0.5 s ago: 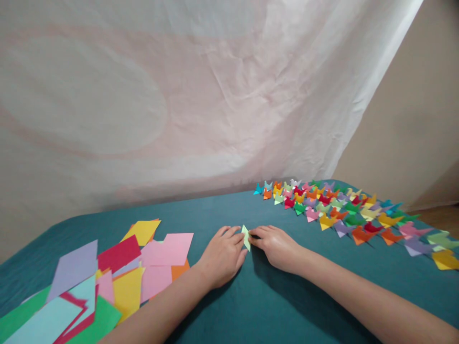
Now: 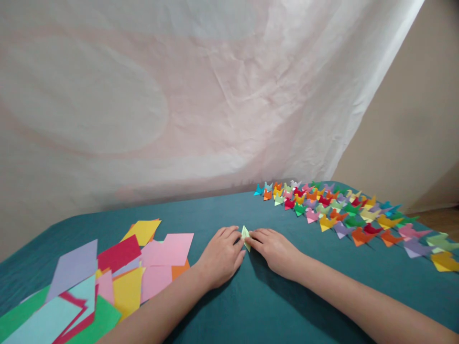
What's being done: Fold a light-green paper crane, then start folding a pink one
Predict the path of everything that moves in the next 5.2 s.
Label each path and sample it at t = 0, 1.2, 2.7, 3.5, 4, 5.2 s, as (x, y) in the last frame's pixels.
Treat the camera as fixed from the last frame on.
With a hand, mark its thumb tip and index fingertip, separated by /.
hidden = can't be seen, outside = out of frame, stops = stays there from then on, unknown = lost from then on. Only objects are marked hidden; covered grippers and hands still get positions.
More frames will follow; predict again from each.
left hand: (246, 252)/(248, 244) (244, 250)/(248, 243) (242, 248)/(250, 231) (247, 245)/(248, 228) (243, 242)/(247, 229) (243, 243)/(249, 241)
right hand: (257, 247)/(245, 241) (259, 246)/(246, 243) (255, 244)/(246, 233) (251, 248)/(249, 238) (249, 242)/(252, 242) (253, 240)/(253, 239)

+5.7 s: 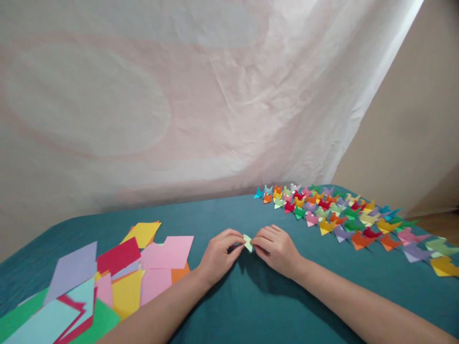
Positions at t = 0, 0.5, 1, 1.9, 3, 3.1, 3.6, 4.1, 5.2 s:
left hand: (243, 246)/(249, 246) (241, 250)/(244, 252) (243, 248)/(244, 252) (245, 245)/(244, 243) (245, 255)/(252, 248) stops
right hand: (255, 244)/(252, 247) (253, 248)/(253, 253) (252, 248)/(251, 251) (252, 245)/(253, 250) (252, 245)/(253, 248) (252, 245)/(253, 248) (258, 250)/(250, 252) (256, 253)/(248, 252) (258, 255)/(251, 254)

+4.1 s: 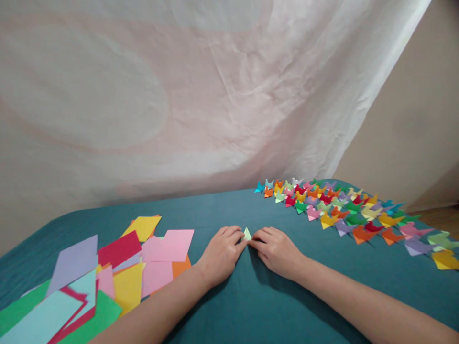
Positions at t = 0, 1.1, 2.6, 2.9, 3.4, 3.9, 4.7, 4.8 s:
left hand: (244, 249)/(251, 244) (242, 249)/(249, 243) (241, 248)/(246, 246) (240, 248)/(245, 246) (239, 248)/(245, 247) (244, 245)/(243, 236) stops
right hand: (256, 246)/(248, 246) (258, 249)/(251, 247) (258, 249)/(251, 249) (257, 245)/(250, 249) (251, 240)/(250, 234) (250, 243)/(247, 235) (252, 243)/(251, 239) (251, 244)/(250, 236)

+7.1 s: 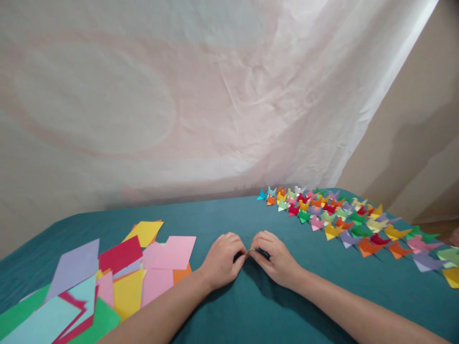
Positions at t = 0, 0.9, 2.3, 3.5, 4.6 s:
left hand: (245, 257)/(246, 258) (245, 245)/(247, 246) (246, 254)/(248, 254) (249, 254)/(246, 259) (251, 256)/(251, 261)
right hand: (252, 252)/(252, 258) (254, 246)/(256, 252) (251, 259)/(250, 254) (256, 247)/(249, 241) (255, 252)/(248, 248)

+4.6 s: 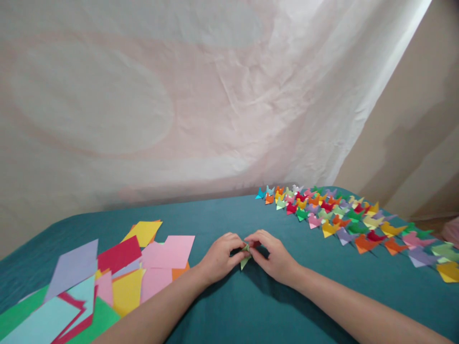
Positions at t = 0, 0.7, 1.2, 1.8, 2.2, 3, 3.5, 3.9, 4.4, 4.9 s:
left hand: (249, 254)/(248, 258) (251, 254)/(249, 261) (249, 253)/(249, 259) (250, 255)/(251, 261) (250, 255)/(251, 261) (250, 253)/(253, 257) (250, 247)/(253, 250) (249, 247)/(253, 250) (250, 245)/(253, 247) (248, 242)/(250, 247)
right hand: (252, 250)/(245, 246) (254, 250)/(252, 249) (255, 250)/(252, 248) (256, 253)/(253, 252) (256, 252)/(253, 253) (255, 249)/(252, 253) (255, 246)/(253, 248) stops

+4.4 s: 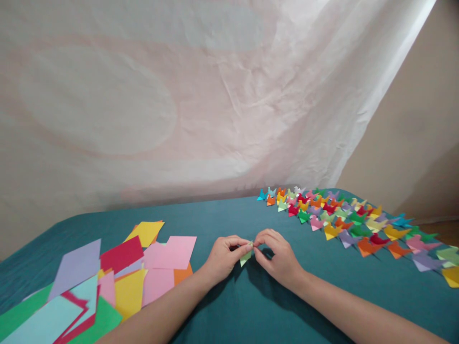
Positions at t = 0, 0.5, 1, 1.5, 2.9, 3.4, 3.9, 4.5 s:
light-green paper crane: (246, 255) (244, 254) (245, 249) (251, 251) (252, 256) (251, 255) (272, 302) (273, 313)
left hand: (252, 247)/(255, 249) (250, 243)/(252, 248) (249, 239)/(255, 246) (252, 245)/(257, 245) (251, 253)/(254, 251) (249, 255)/(253, 250) (268, 303)/(272, 290) (268, 316)/(273, 303)

